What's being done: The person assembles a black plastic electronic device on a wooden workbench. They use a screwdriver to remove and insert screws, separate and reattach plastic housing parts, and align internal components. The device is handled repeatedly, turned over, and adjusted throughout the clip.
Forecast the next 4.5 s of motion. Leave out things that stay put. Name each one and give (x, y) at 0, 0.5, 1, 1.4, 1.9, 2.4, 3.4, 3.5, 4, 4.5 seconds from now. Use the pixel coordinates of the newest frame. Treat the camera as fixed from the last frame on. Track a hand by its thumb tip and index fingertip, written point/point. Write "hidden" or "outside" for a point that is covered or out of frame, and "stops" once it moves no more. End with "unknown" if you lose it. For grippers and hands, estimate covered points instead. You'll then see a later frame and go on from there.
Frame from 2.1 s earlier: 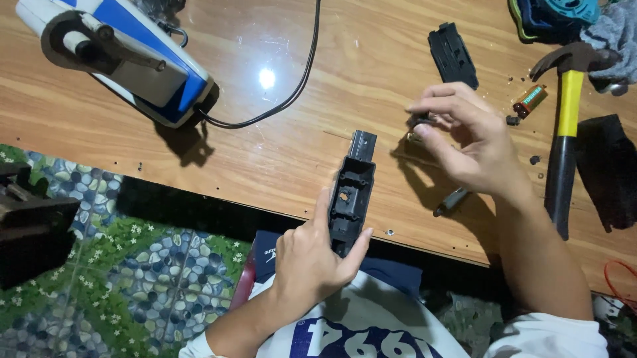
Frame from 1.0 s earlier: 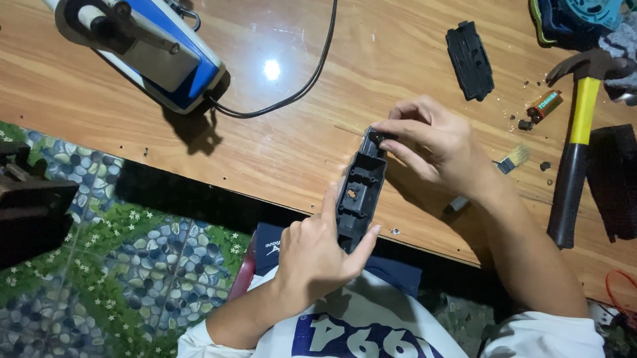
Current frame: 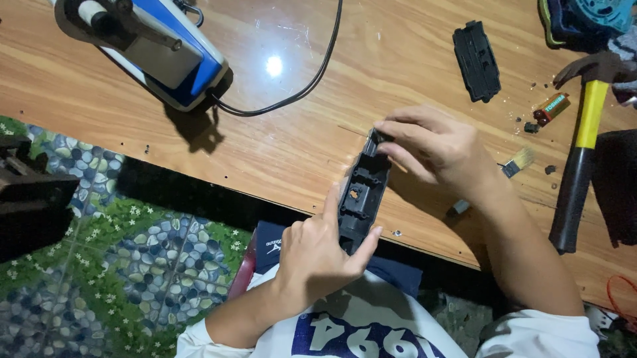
black star knob: (384, 135) (389, 135) (389, 136) (390, 136) (389, 140) (392, 136) (395, 140) (396, 140) (396, 139) (401, 144)
right hand: (385, 148)/(383, 125) (380, 149)/(392, 118) (387, 148)/(384, 123) (373, 157)/(394, 123) (378, 160)/(397, 126) (391, 157)/(392, 106) (386, 156)/(402, 104) (399, 159)/(400, 104) (405, 164)/(410, 104) (404, 158)/(403, 128)

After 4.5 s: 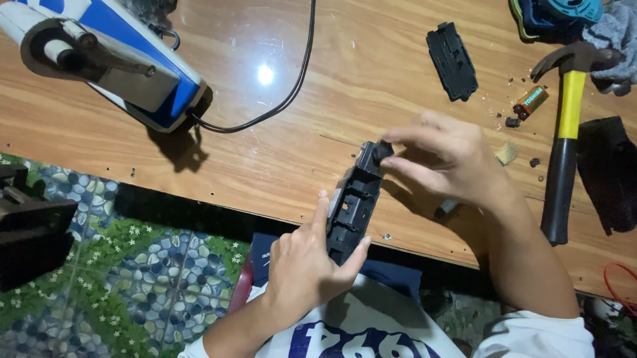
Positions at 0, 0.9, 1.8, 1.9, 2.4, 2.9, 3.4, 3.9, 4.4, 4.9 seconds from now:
right hand: (388, 165)/(383, 136) (422, 134)/(419, 107) (417, 144)/(417, 102) (408, 160)/(410, 93) (415, 158)/(419, 82) (409, 175)/(401, 117) (377, 167)/(401, 159) (373, 162)/(383, 117) (374, 169)/(378, 121) (380, 167)/(374, 146)

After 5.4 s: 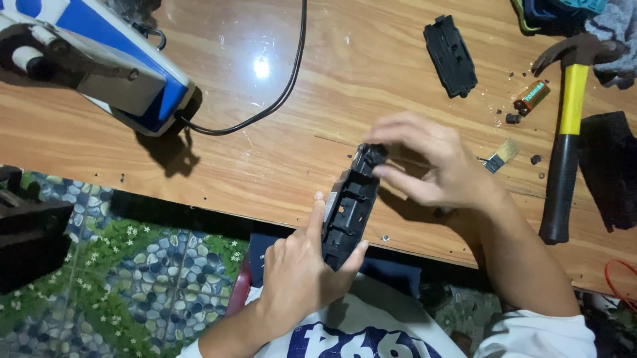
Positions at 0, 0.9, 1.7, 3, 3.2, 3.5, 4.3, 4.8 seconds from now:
black plastic device housing: (350, 209) (349, 211) (349, 212) (350, 211) (351, 209) (351, 210) (354, 212) (363, 207)
left hand: (356, 244)/(311, 197) (357, 248)/(310, 201) (357, 247)/(310, 201) (357, 246)/(309, 196) (360, 246)/(308, 198) (361, 244)/(310, 197) (361, 246)/(314, 200) (375, 254)/(333, 199)
right hand: (378, 170)/(366, 139) (384, 174)/(402, 166) (394, 179)/(418, 183) (396, 178)/(384, 116) (399, 175)/(409, 157) (376, 169)/(404, 151) (383, 170)/(380, 145) (381, 165)/(390, 137)

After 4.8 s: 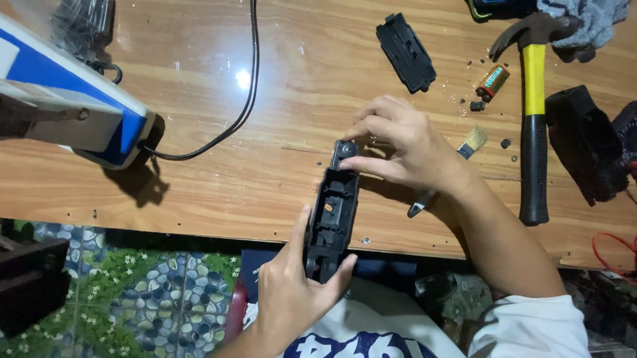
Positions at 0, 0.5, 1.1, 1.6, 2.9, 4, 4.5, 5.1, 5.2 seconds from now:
black plastic device housing: (333, 211) (326, 216) (324, 209) (319, 215) (312, 222) (314, 219) (318, 216) stops
black star knob: (347, 151) (354, 158) (360, 148) (349, 138) hidden hidden (368, 179) (362, 162) (363, 169)
black plastic cover plate: (406, 53) (406, 53) (370, 182) (328, 198) (340, 202) (354, 196) (416, 148) (373, 132) (394, 119)
left hand: (350, 256)/(303, 207) (322, 252)/(291, 226) (314, 252)/(290, 222) (308, 252)/(288, 215) (283, 247)/(281, 212) (283, 247)/(281, 212) (285, 250)/(279, 219) (305, 254)/(289, 209) (303, 253)/(288, 212)
right hand: (345, 167)/(350, 139) (381, 101)/(404, 52) (397, 149)/(378, 147) (337, 214)/(308, 179) (361, 219)/(333, 204) (371, 222)/(345, 185) (426, 187)/(403, 125) (386, 160)/(364, 114) (406, 139)/(381, 94)

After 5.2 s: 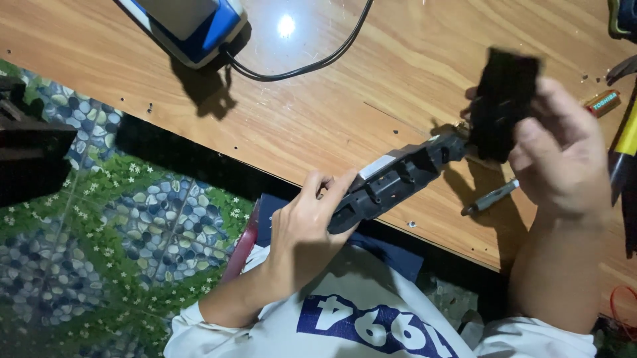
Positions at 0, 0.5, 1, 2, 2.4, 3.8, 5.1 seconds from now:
black plastic device housing: (386, 184) (386, 181) (371, 192) (368, 195) (369, 196) (357, 193) (357, 168)
black plastic cover plate: (503, 104) (534, 102) (391, 186) (385, 190) (388, 191) (375, 187) (373, 164)
left hand: (350, 215)/(354, 169) (349, 214)/(349, 167) (342, 213)/(354, 170) (343, 209)/(351, 174) (343, 215)/(350, 176) (339, 207)/(345, 173) (390, 177)/(365, 137)
right hand: (519, 129)/(505, 71) (536, 138)/(528, 80) (411, 207)/(397, 180) (402, 212)/(390, 183) (406, 213)/(394, 187) (387, 207)/(374, 173) (416, 172)/(409, 136)

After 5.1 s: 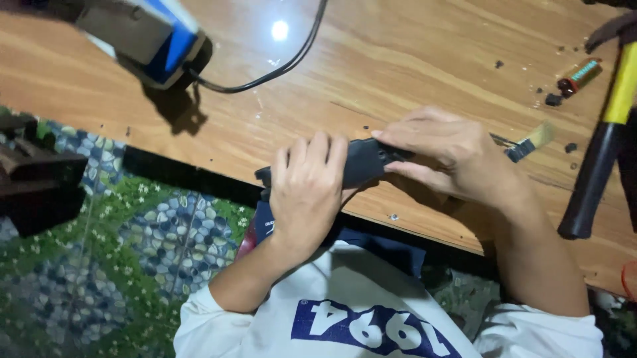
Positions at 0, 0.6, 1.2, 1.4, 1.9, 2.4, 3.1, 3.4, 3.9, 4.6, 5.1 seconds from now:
black plastic device housing: (333, 169) (340, 157) (339, 155) (337, 156) (338, 159) (336, 162) stops
small black screw: (499, 65) (499, 65) (501, 48) (496, 49) (392, 153) (380, 152) stops
clear-handled tester screwdriver: (501, 140) (501, 140) (501, 140) (501, 140) (501, 140) (501, 140) (501, 140) (501, 140) (501, 140) (501, 140) (464, 112)
left hand: (369, 175)/(337, 138) (372, 167)/(338, 132) (371, 166)/(340, 130) (370, 166)/(338, 129) (364, 171)/(337, 124) (364, 174)/(339, 123) (372, 174)/(343, 118) (365, 175)/(354, 122) stops
right hand: (392, 167)/(378, 132) (545, 107)/(563, 77) (501, 58)/(507, 35) (498, 54)/(503, 45) (402, 167)/(400, 157) (389, 162)/(387, 151) (392, 159)/(387, 149) (390, 160)/(387, 149) (387, 165)/(385, 151) (461, 145)/(471, 105) (476, 122)/(478, 106)

